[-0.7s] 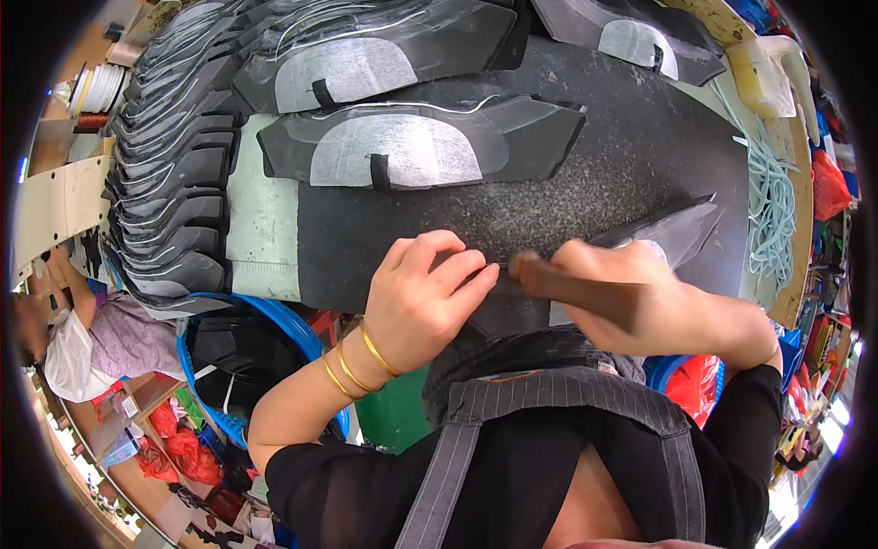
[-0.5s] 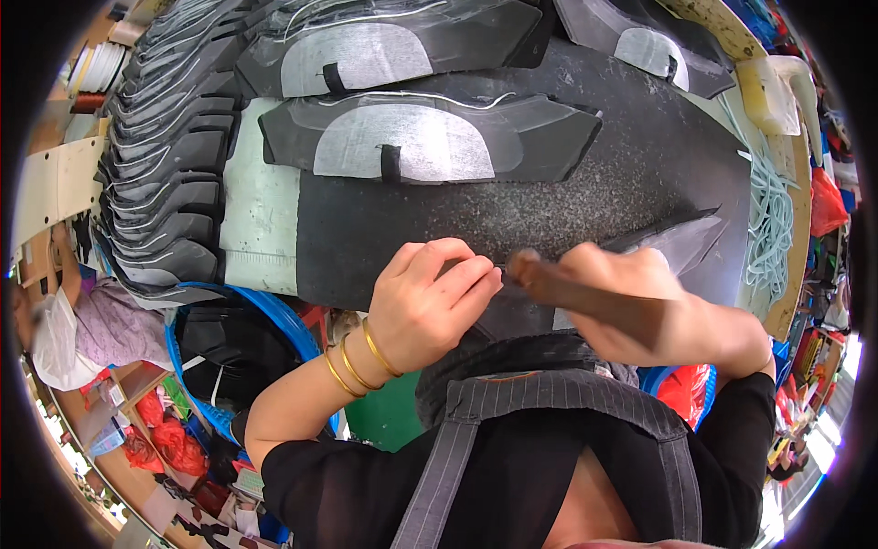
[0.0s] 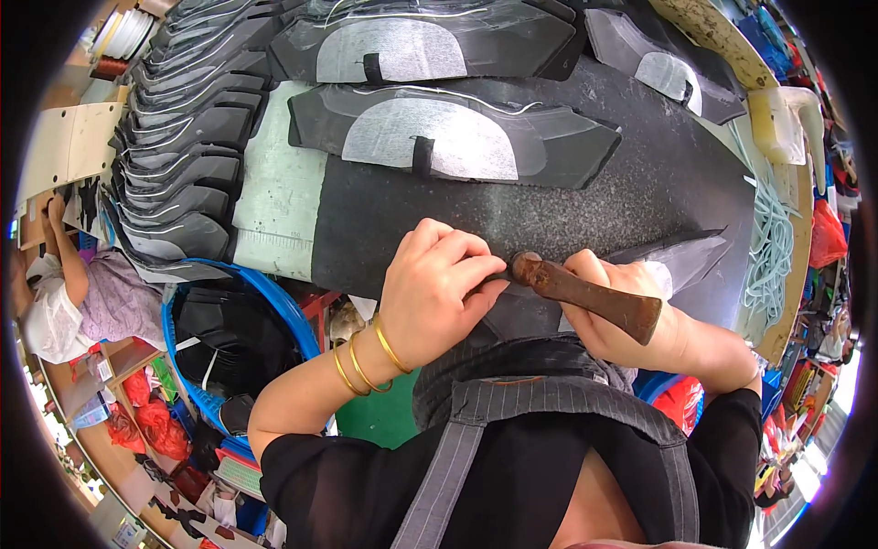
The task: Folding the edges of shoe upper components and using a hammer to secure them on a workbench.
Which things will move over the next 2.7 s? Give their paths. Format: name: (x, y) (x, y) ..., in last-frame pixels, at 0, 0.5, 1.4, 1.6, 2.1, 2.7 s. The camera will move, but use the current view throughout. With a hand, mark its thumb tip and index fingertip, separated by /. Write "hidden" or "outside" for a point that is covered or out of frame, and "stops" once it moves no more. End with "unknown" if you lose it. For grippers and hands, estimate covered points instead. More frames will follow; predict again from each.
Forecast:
rusty metal hammer: (590, 295) (602, 276) (732, 300) (720, 295) (721, 290) (680, 282)
black shoe upper with gray patch: (560, 309) (565, 301) (688, 278) outside hidden hidden
black shoe upper with gray patch: (442, 136) (442, 136) (442, 136) (442, 136) (462, 201) (559, 291)
left hand: (490, 287)/(497, 267) (489, 300)/(503, 280) (634, 247)/(672, 224) (704, 32)/(714, 2) (498, 236)/(482, 212) (605, 281)/(600, 261)
right hand: (566, 306)/(547, 270) (575, 294)/(561, 260) (726, 291)/(724, 279) (718, 291)/(717, 287) (714, 280)/(714, 279) (646, 307)/(654, 245)

